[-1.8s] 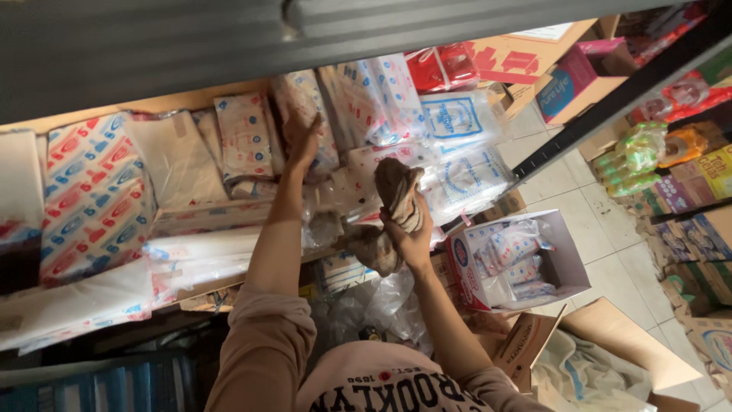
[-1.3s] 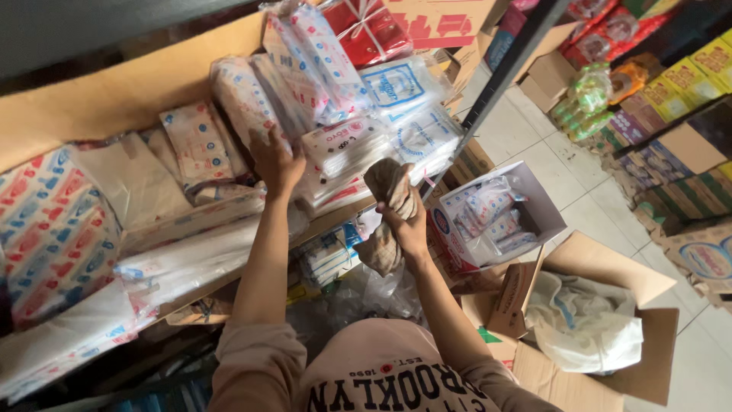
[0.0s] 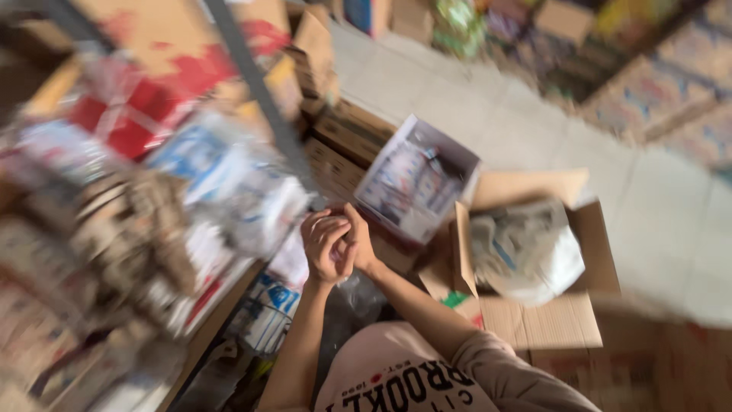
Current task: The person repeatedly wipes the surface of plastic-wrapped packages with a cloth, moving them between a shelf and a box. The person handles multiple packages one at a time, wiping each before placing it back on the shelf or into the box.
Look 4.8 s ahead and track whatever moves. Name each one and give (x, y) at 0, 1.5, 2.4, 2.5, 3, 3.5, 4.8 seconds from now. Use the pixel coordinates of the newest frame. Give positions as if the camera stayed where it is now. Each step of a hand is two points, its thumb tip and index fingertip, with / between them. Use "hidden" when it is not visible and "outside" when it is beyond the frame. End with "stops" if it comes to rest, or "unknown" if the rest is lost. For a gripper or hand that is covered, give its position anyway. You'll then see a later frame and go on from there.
stack of white plastic bag packs with blue labels: hidden (437, 216) (383, 225) (381, 227) (380, 234) (373, 237) (396, 257)
wide red-and-blue printed plastic package: (432, 192) (432, 192) (432, 192) (432, 192) (432, 192) (432, 192) (447, 213)
left hand: (354, 240)/(344, 226) (421, 225)/(420, 227) (382, 202)/(377, 202) (379, 204)/(375, 204) (378, 208)/(371, 210) (366, 221)/(356, 219) (395, 228)/(387, 226)
right hand: (328, 231)/(330, 210) (455, 212)/(458, 216) (427, 187)/(429, 191) (427, 189)/(436, 194) (417, 223)/(425, 211) (414, 214)/(409, 207) (456, 185)/(462, 189)

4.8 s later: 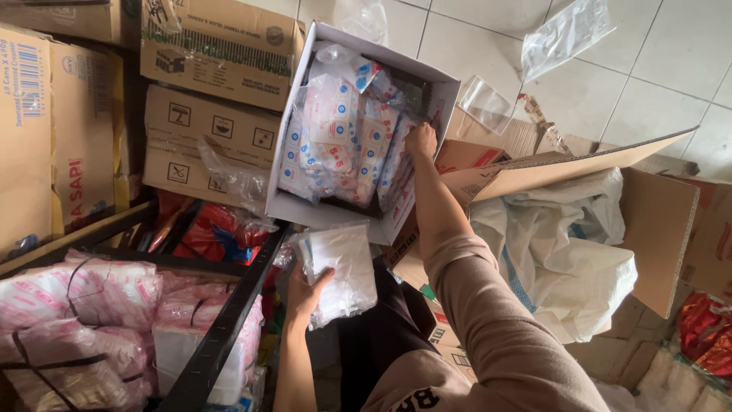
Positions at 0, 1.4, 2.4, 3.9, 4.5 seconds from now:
stack of white plastic bag packs with blue labels: (339, 272) (287, 329) (157, 398) outside outside
wide red-and-blue printed plastic package: (397, 160) (338, 232) outside outside outside
left hand: (334, 271)/(320, 253) (274, 377)/(257, 352) outside outside outside
right hand: (409, 125)/(418, 126) (353, 252)/(365, 247) outside unknown

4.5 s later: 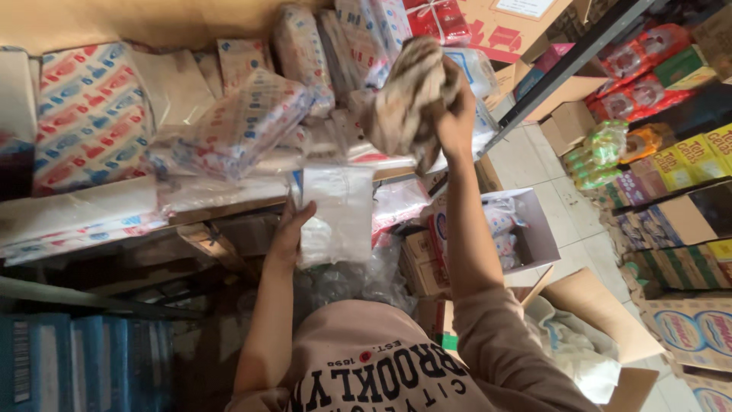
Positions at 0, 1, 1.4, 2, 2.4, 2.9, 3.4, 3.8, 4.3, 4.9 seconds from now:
brown striped cloth: (412, 97) (357, 235) (403, 211) (377, 225) (343, 260) (400, 204) (341, 272) (324, 207) (390, 253) (449, 246)
stack of white plastic bag packs with blue labels: (335, 215) (319, 192) (330, 202) (334, 186) (335, 212) (319, 234) (309, 221) (343, 262) (337, 244) (360, 241)
left hand: (314, 206)/(308, 183) (303, 202)/(273, 184) (309, 207)/(281, 187) (361, 260)/(317, 195) (297, 237)/(311, 214) (293, 241)/(318, 208) (302, 242)/(306, 201) (318, 236)/(322, 201) (348, 229)/(306, 208) (304, 261)/(324, 230)
right hand: (431, 109)/(441, 70) (353, 255)/(341, 236) (414, 199)/(410, 189) (356, 238)/(372, 203) (355, 285)/(347, 261) (397, 214)/(416, 180) (336, 296)/(316, 284) (326, 236)/(312, 209) (370, 279)/(366, 223) (403, 239)/(391, 208)

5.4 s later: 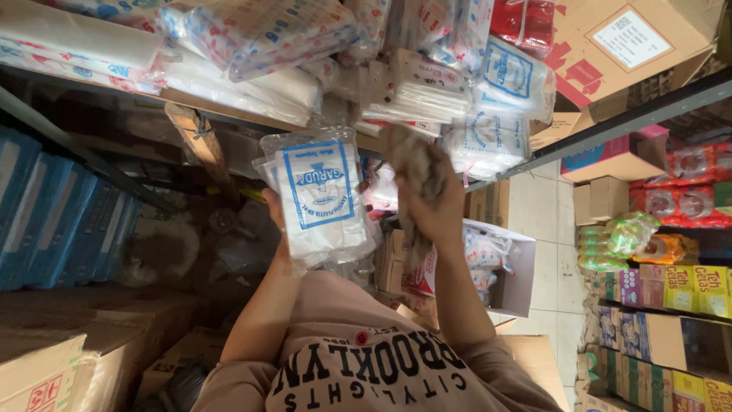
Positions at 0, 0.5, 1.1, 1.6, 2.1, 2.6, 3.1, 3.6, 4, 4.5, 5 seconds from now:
brown striped cloth: (414, 177) (322, 211) (384, 192) (409, 51) (383, 22) stops
stack of white plastic bag packs with blue labels: (320, 197) (313, 192) (272, 156) (307, 99) (345, 85) (522, 61) (514, 78) (522, 71) (514, 74) (522, 70) (512, 66)
left hand: (261, 191)/(334, 159) (277, 189)/(332, 166) (219, 148)/(261, 110) (233, 82)/(281, 38) (320, 114)/(338, 86) (484, 68)/(471, 34) (455, 88)/(470, 63) (491, 116)/(516, 63) (484, 103)/(500, 80) (476, 112)/(496, 81) (452, 129)/(472, 99)
right hand: (397, 176)/(425, 136) (315, 237)/(306, 214) (394, 192)/(391, 175) (441, 19)/outside (425, 124)/(394, 114) (552, 95)/(574, 82) (543, 98)/(561, 92) (540, 87)/(566, 93) (543, 99)/(558, 100) (518, 101)/(559, 106) (485, 103)/(532, 101)

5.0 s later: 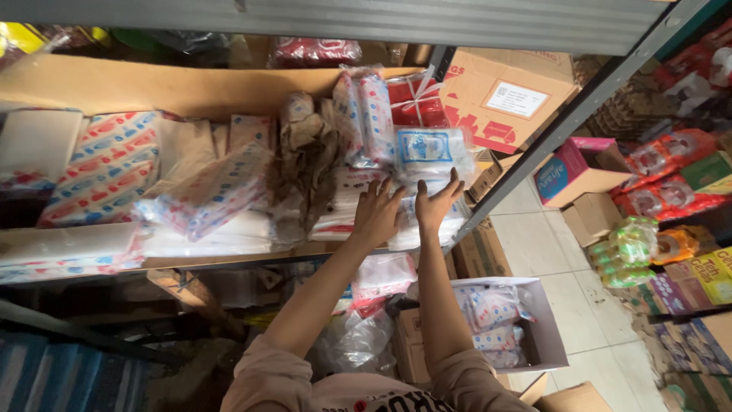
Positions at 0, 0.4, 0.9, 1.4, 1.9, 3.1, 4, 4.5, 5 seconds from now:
brown striped cloth: (307, 160) (307, 160) (294, 153) (298, 151) (220, 215) (326, 219) (329, 272) (217, 324) (222, 349)
wide red-and-blue printed plastic package: (212, 192) (212, 192) (203, 196) (213, 196) (231, 241) (272, 260) (271, 284) (258, 282) (225, 269)
left hand: (398, 216)/(403, 187) (348, 221)/(345, 190) (160, 192)/(138, 230) (188, 214)/(189, 206) (236, 273)/(204, 253) (261, 334)/(273, 319) (231, 369)/(234, 317) (242, 375)/(227, 322) (228, 356)/(207, 306)
right hand: (419, 183)/(455, 169) (353, 176)/(378, 153) (275, 191)/(305, 133) (311, 156)/(312, 145) (226, 244)/(208, 217) (317, 213)/(298, 213) (313, 259)/(295, 258) (236, 342)/(209, 322) (250, 359)/(217, 342)

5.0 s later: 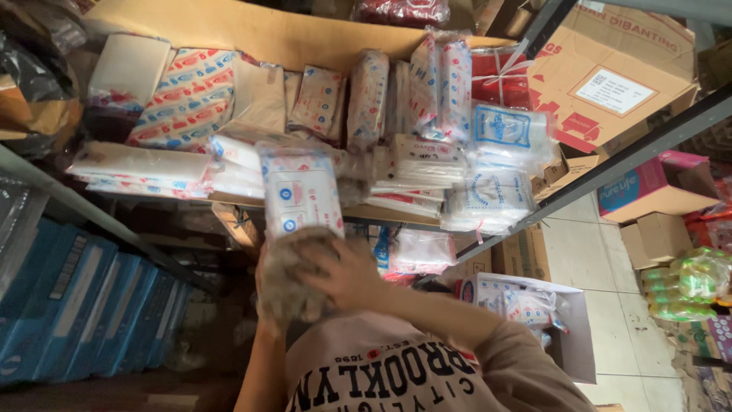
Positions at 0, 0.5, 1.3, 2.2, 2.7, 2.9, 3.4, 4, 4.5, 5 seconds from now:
brown striped cloth: (295, 275) (353, 223) (368, 229) (366, 233) (368, 245) (372, 250) (378, 251) (377, 252) (375, 253) (370, 256)
wide red-and-blue printed plastic package: (302, 206) (300, 124) (318, 102) (326, 106) (329, 109) (330, 107) (336, 107) (342, 110) (338, 111) (335, 115)
left hand: (295, 284)/(281, 236) (281, 165)/(267, 133) (309, 108)/(292, 101) (313, 103)/(306, 98) (329, 106)/(303, 110) (324, 94)/(305, 108) (311, 114)/(313, 109) (321, 116)/(322, 121) (318, 112)/(322, 120) (318, 108)/(324, 117)
right hand: (317, 291)/(295, 267) (355, 231)/(360, 203) (367, 222)/(369, 206) (365, 229)/(367, 212) (365, 237)/(370, 225) (371, 241)/(379, 229) (377, 239)/(385, 232) (376, 240)/(383, 232) (374, 240)/(383, 233) (372, 248)/(378, 233)

